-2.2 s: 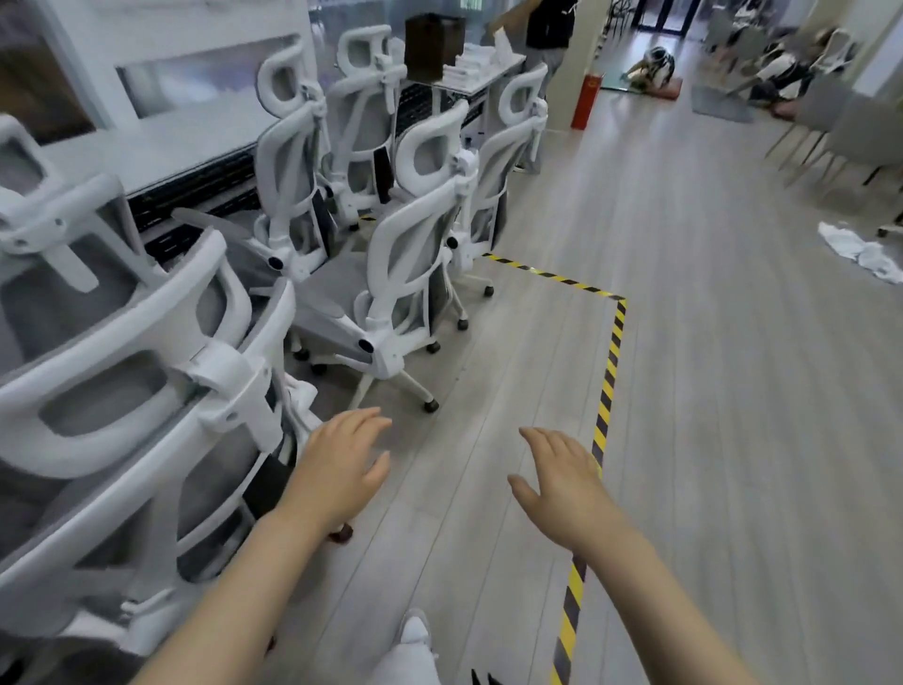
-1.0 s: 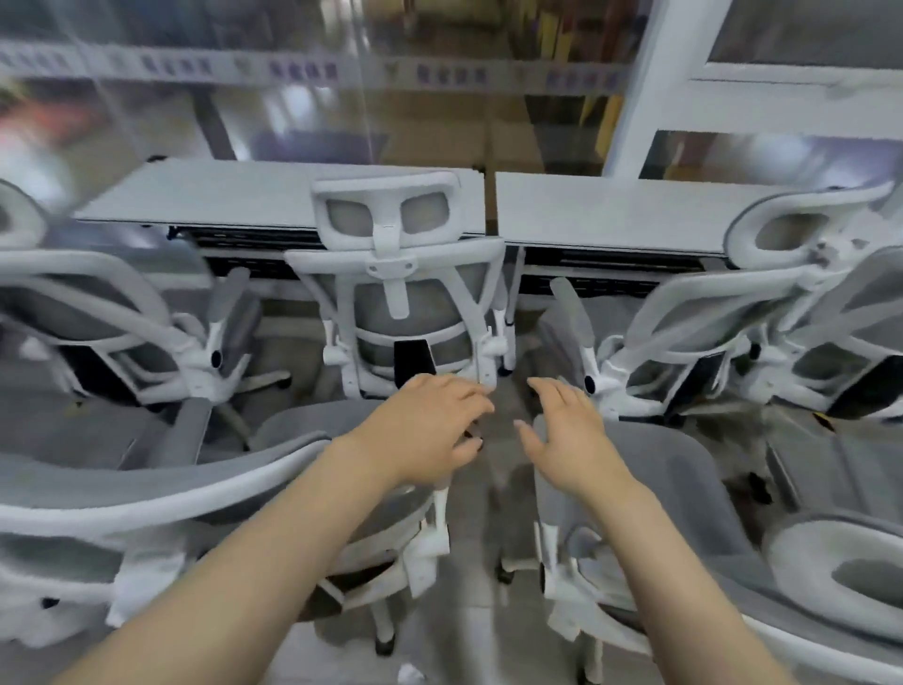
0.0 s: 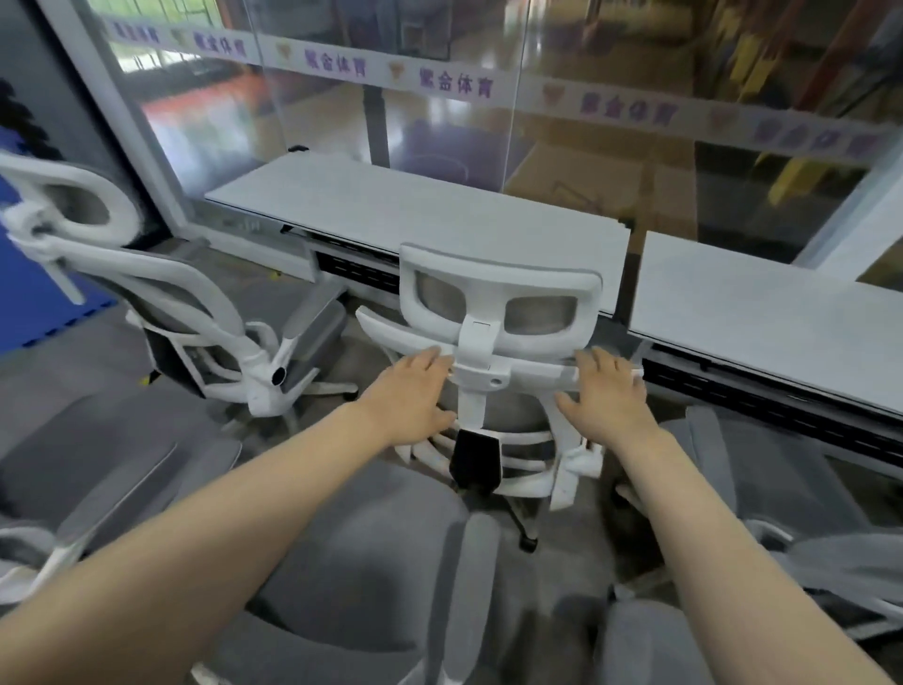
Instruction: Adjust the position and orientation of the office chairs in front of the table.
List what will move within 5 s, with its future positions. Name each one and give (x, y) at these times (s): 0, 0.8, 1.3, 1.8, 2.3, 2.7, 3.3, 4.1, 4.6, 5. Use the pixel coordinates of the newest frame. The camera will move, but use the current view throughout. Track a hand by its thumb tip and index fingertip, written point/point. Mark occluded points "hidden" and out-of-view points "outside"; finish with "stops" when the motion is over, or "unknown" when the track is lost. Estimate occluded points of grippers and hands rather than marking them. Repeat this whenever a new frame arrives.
white office chair with grey mesh: (487, 395) (475, 401) (446, 397) (440, 403) (439, 400) (446, 373) stops
white office chair with grey mesh: (353, 593) (353, 593) (353, 593) (353, 593) (353, 593) (353, 593) (353, 593) outside outside outside
left hand: (455, 414)/(450, 352) (446, 378)/(423, 341) (407, 381)/(385, 345) (387, 384)/(370, 345) (388, 378)/(371, 340) (361, 405)/(362, 351) (208, 563)/(242, 501) outside outside outside
right hand: (556, 389)/(576, 353) (519, 391)/(541, 370) (483, 386)/(506, 366) (463, 391)/(490, 373) (463, 382)/(487, 366) (481, 401)/(490, 360) (318, 656)/(326, 604) outside outside outside

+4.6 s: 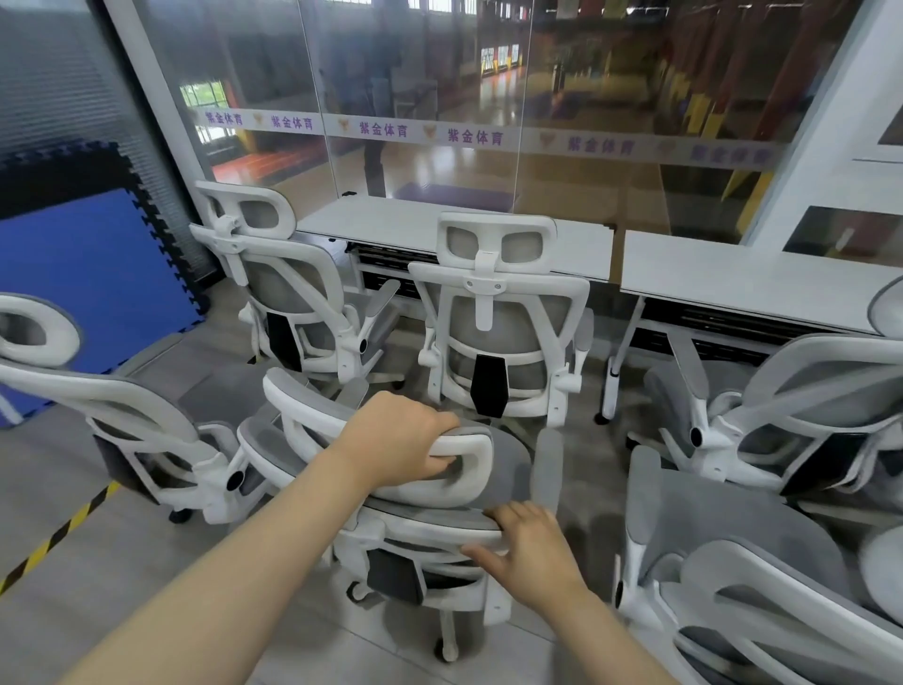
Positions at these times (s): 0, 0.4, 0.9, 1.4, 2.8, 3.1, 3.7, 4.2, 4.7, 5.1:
white office chair with grey mesh: (409, 511) (444, 522) (435, 501) (445, 506) (459, 435) stops
left hand: (449, 455)/(434, 440) (496, 452)/(481, 435) (479, 435)/(466, 417) (484, 453)/(470, 434) (777, 495)/(785, 444) (863, 446)/(871, 406) outside (878, 377)/(875, 332) (861, 374)/(863, 331) (802, 350)/(803, 319)
right hand: (465, 545)/(480, 510) (505, 554)/(526, 533) (486, 531)/(502, 505) (505, 531)/(518, 506) outside outside outside outside outside outside

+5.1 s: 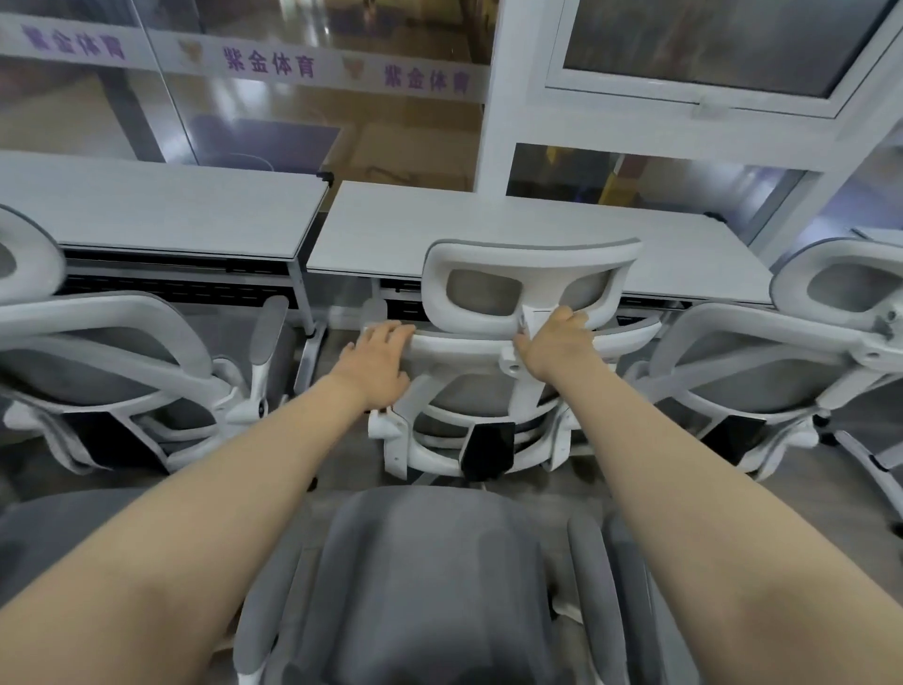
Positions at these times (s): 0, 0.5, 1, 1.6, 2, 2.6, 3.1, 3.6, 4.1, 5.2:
white office chair with grey mesh: (497, 370) (482, 365) (489, 374) (483, 376) (476, 372) (465, 371) (463, 367) (461, 346) stops
white office chair with grey mesh: (430, 600) (430, 600) (430, 600) (430, 600) (430, 600) (430, 600) (430, 600) (430, 600) (430, 600) outside
left hand: (402, 376)/(409, 326) (394, 340)/(385, 313) (401, 333)/(397, 320) (395, 340)/(379, 330) (390, 337)/(370, 328) (376, 332)/(357, 321) (372, 333)/(359, 316) (353, 405)/(353, 370) (227, 645)/(269, 608) outside
right hand: (519, 333)/(569, 315) (488, 324)/(529, 312) (505, 336)/(546, 326) (488, 335)/(526, 325) (486, 326)/(518, 318) (470, 326)/(503, 319) (463, 329)/(505, 315) (495, 408)/(521, 370) (625, 657)/(620, 602) outside

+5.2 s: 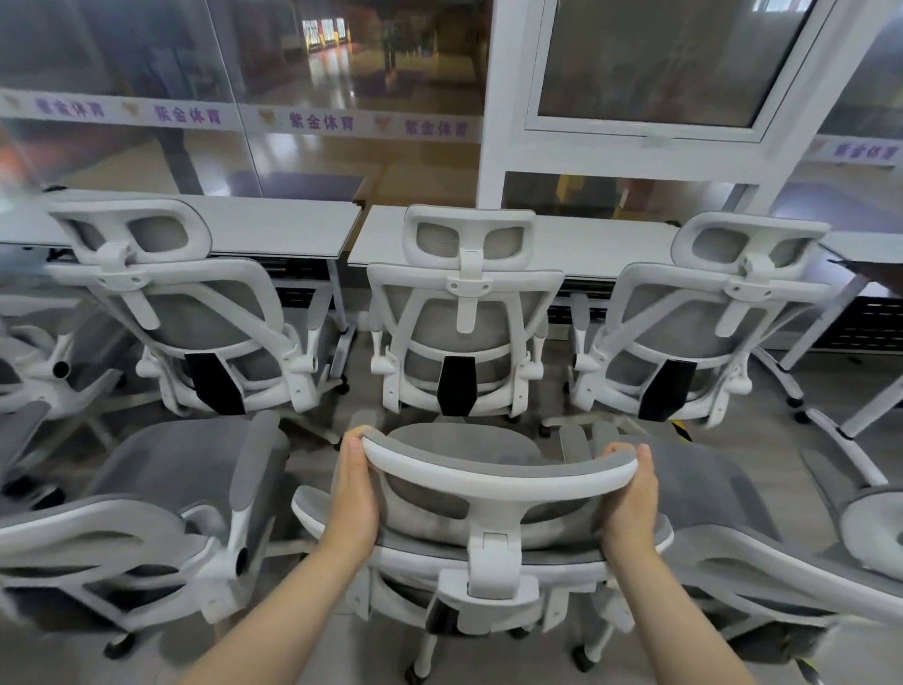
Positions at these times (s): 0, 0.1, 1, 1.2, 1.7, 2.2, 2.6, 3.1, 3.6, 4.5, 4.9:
white office chair with grey mesh: (487, 537) (492, 537) (468, 551) (469, 553) (465, 563) (429, 505) stops
left hand: (354, 432)/(387, 437) (357, 436)/(389, 440) (328, 450)/(363, 449) (329, 452)/(364, 451) (331, 453)/(362, 433) (404, 599)/(389, 514) outside/(566, 625) outside outside outside (865, 326)/(836, 313)
right hand: (636, 447)/(606, 468) (634, 447)/(606, 466) (615, 449)/(581, 467) (617, 449)/(581, 464) (620, 450)/(573, 454) (651, 617)/(653, 558) outside outside outside outside outside

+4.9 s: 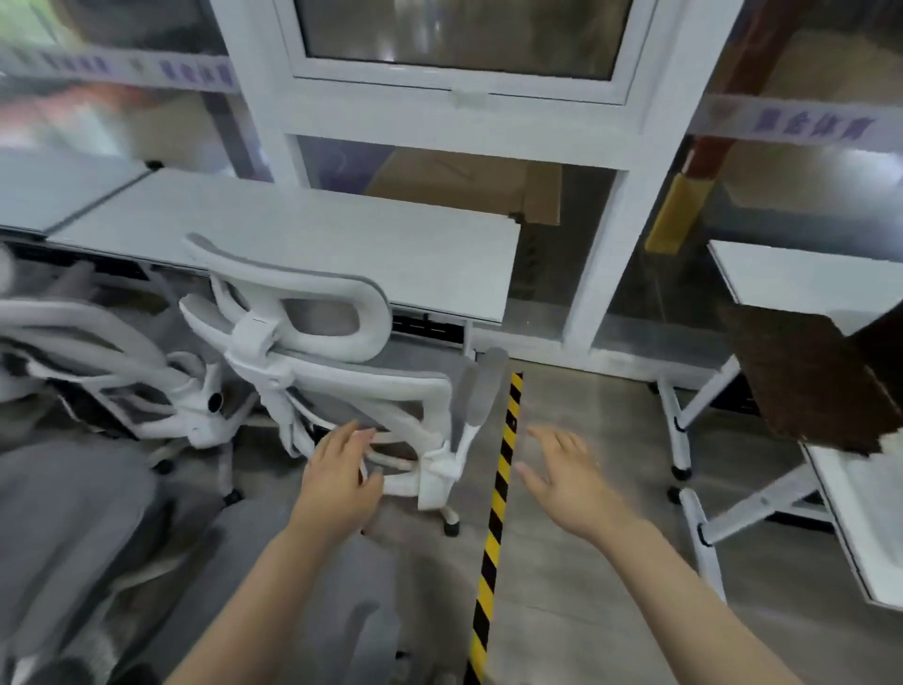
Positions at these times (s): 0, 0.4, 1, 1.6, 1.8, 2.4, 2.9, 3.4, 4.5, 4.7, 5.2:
white office chair with grey mesh: (332, 381) (332, 381) (342, 395) (337, 401) (323, 411) (320, 406) (320, 402) (315, 398) (336, 385) stops
white office chair with grey mesh: (282, 607) (282, 607) (282, 607) (282, 607) (282, 607) (282, 607) (282, 607) (282, 607) (282, 607) (282, 607) outside
left hand: (377, 469)/(370, 432) (288, 383)/(256, 364) (272, 343)/(244, 336) (271, 355)/(237, 351) (256, 368)/(222, 363) (253, 365)/(213, 360) (256, 357)/(218, 354) (250, 352)/(213, 348) outside outside unknown
right hand: (518, 456)/(528, 421) (404, 371)/(401, 342) (398, 394)/(368, 369) (399, 399)/(369, 373) (391, 408)/(358, 380) (384, 405)/(353, 373) (388, 390)/(356, 361) (380, 388)/(349, 358) (293, 584)/(259, 530) outside outside

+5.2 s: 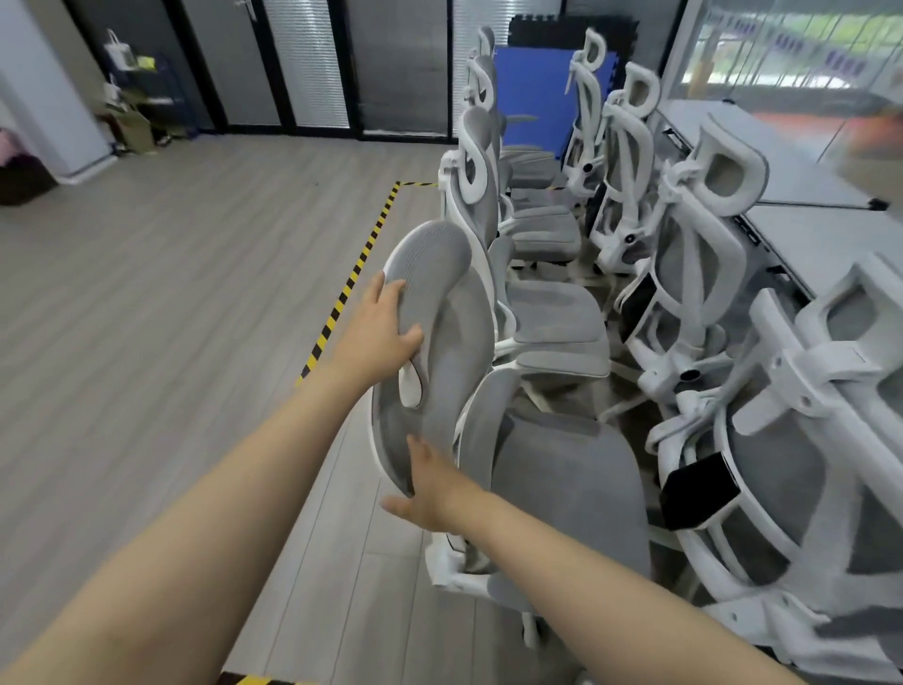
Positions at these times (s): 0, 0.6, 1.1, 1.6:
left hand: (418, 323)/(401, 279) (412, 334)/(403, 293) (417, 347)/(407, 305) (440, 362)/(418, 315)
right hand: (382, 497)/(412, 430) (394, 497)/(416, 429) (409, 511)/(423, 439) (441, 530)/(455, 474)

